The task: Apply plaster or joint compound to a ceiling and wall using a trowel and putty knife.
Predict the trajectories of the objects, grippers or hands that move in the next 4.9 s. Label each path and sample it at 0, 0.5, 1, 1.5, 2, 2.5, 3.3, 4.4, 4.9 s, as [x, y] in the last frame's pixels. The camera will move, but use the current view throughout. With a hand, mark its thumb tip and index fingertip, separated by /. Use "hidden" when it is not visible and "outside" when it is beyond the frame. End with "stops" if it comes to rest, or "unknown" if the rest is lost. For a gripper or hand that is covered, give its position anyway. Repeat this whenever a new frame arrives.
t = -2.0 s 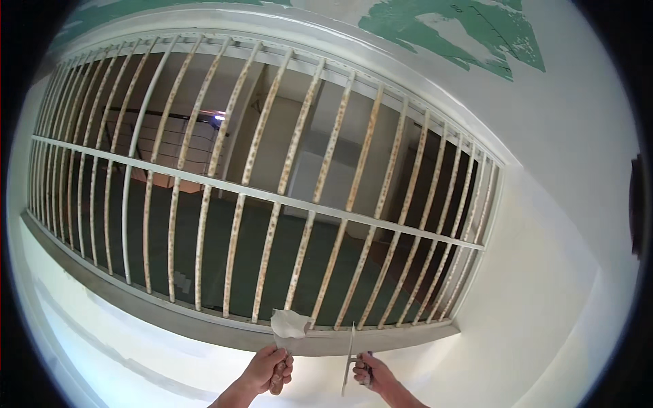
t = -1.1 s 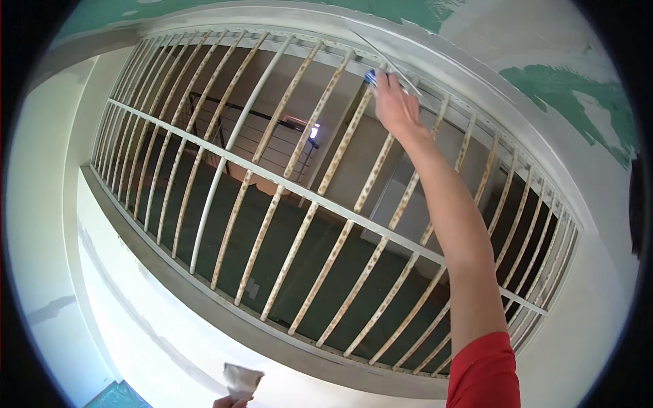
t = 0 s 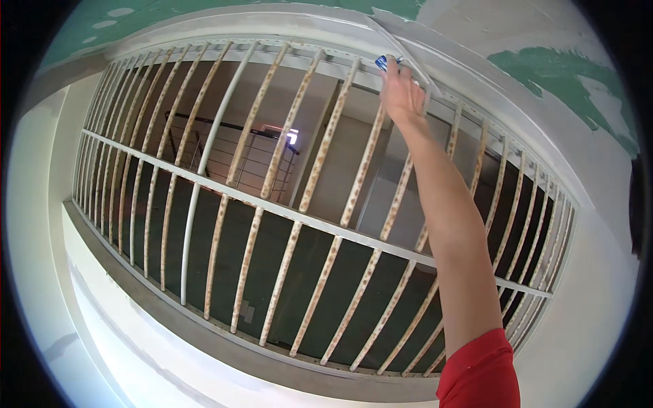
steel trowel with blue handle: [403, 56] [478, 94] [542, 150] [570, 214] [446, 361] [391, 395] [404, 117] [403, 60] [468, 93]
putty knife: hidden hidden hidden hidden [372, 374] [347, 373] [237, 392] [207, 393] [233, 390]
left hand: outside outside outside outside [371, 403]/[367, 406] [347, 404]/outside outside outside [255, 407]/outside
right hand: [384, 76]/[391, 63] [464, 112]/[470, 94] [527, 163]/[536, 150] [558, 218]/[563, 212] [459, 356]/[445, 345] [402, 392]/[390, 381] [392, 145]/[395, 124] [387, 77]/[390, 67] [457, 110]/[459, 95]

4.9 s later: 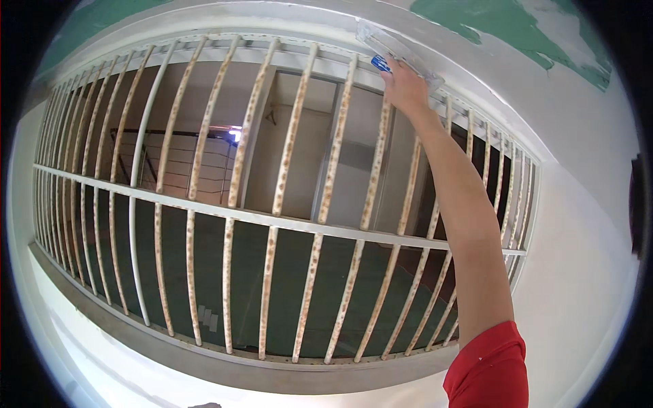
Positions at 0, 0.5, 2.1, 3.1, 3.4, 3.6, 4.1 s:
steel trowel with blue handle: [399, 55] [461, 84] [394, 388] [270, 22] [328, 30] [371, 44] [461, 88]
putty knife: [206, 406] [234, 400] [326, 372] hidden hidden hidden hidden
left hand: outside [249, 399]/outside [332, 404]/[334, 400] outside outside outside outside
right hand: [388, 74]/[389, 59] [455, 105]/[455, 90] [398, 375]/[385, 371] [253, 40]/[257, 34] [315, 51]/[318, 37] [359, 65]/[362, 49] [454, 104]/[455, 88]

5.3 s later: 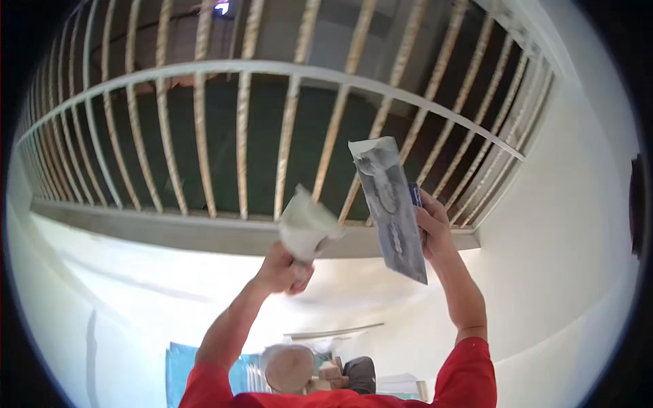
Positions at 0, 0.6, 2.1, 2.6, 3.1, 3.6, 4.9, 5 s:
steel trowel with blue handle: [390, 209] [297, 179] hidden hidden outside [532, 15] [398, 209] [392, 211]
putty knife: [304, 235] [211, 217] hidden hidden hidden hidden [302, 251] [301, 252]
left hand: [305, 274]/[314, 252] [218, 262]/[213, 267] [235, 308]/[232, 314] [248, 314]/[245, 320] [273, 321]/[269, 327] [290, 326]/[287, 333] [273, 289]/[272, 280] [272, 290]/[269, 282]
right hand: [412, 214]/[400, 200] [312, 175]/[307, 164] unknown

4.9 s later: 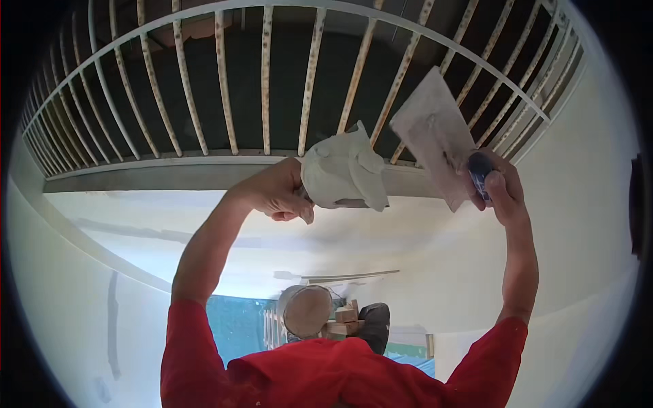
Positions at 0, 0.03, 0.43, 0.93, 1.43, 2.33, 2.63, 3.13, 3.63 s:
steel trowel with blue handle: [439, 138] [433, 139] [440, 122] hidden hidden hidden hidden hidden hidden
putty knife: [337, 178] [336, 178] [331, 186] [293, 199] hidden hidden hidden hidden hidden
left hand: [305, 218]/[305, 209] [304, 219]/[301, 210] [307, 201]/[316, 199] [293, 238]/[298, 231] [278, 260]/[280, 260] [278, 258]/[278, 269] [276, 267]/[278, 270] [254, 280]/[259, 291] [255, 276]/[258, 287]
right hand: [481, 169]/[460, 164] [481, 174]/[460, 168] [474, 131]/[466, 139] unknown

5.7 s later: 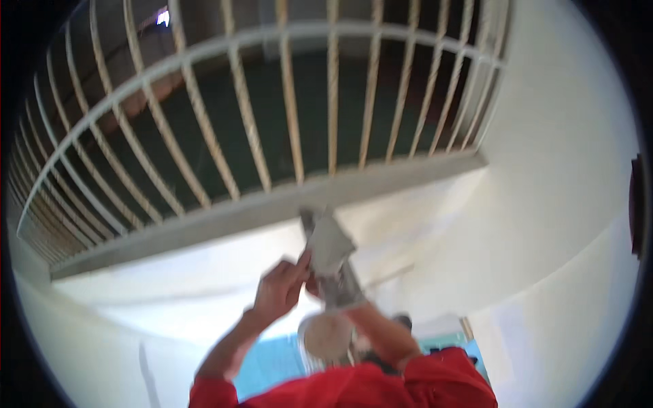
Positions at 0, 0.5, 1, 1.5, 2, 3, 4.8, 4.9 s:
steel trowel with blue handle: [337, 275] [357, 278] [365, 302] [366, 294] [350, 291] [389, 306] [383, 260] [374, 238]
putty knife: [324, 248] [309, 242] [386, 260] [368, 261] [367, 267] [357, 284] [352, 248] [343, 243]
left hand: [301, 277]/[310, 254] [289, 262]/[299, 250] [366, 278]/[369, 285] [353, 270]/[353, 274] [355, 274]/[346, 289] [344, 287]/[338, 303] [345, 267]/[343, 282] [340, 259]/[341, 271]
right hand: [331, 255]/[314, 251] [351, 259]/[341, 252] [360, 301]/[350, 296] [368, 289]/[358, 284] [360, 277]/[351, 271] [397, 302]/[390, 297] [387, 251]/[387, 252] [380, 241]/[378, 237]

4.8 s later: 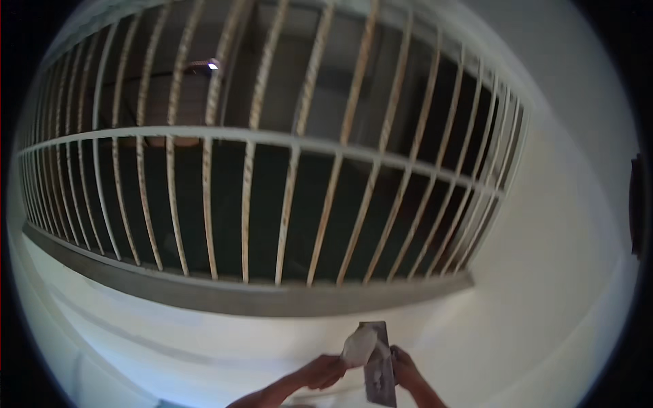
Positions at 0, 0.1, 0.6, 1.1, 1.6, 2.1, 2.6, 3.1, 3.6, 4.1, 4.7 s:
steel trowel with blue handle: [379, 363] [374, 344] [361, 305] [318, 317] [304, 231] outside outside outside [412, 15] outside outside
putty knife: [355, 350] [349, 344] [294, 312] [233, 281] [245, 315] [230, 341] hidden hidden hidden hidden hidden
left hand: [345, 365]/[340, 377] [344, 358]/[341, 368] [297, 331]/[294, 344] [236, 306]/[233, 305] [246, 336]/[241, 332] [249, 374]/[251, 375] [243, 386]/[246, 388] [246, 388]/[248, 392] [250, 375]/[253, 379] [235, 387]/[237, 383] [230, 389]/[235, 395]
right hand: [384, 356]/[383, 357] [379, 347]/[377, 344] [373, 304]/[370, 300] [326, 288]/[303, 287] [335, 205]/[312, 209] outside outside outside [397, 36]/[401, 20] outside outside

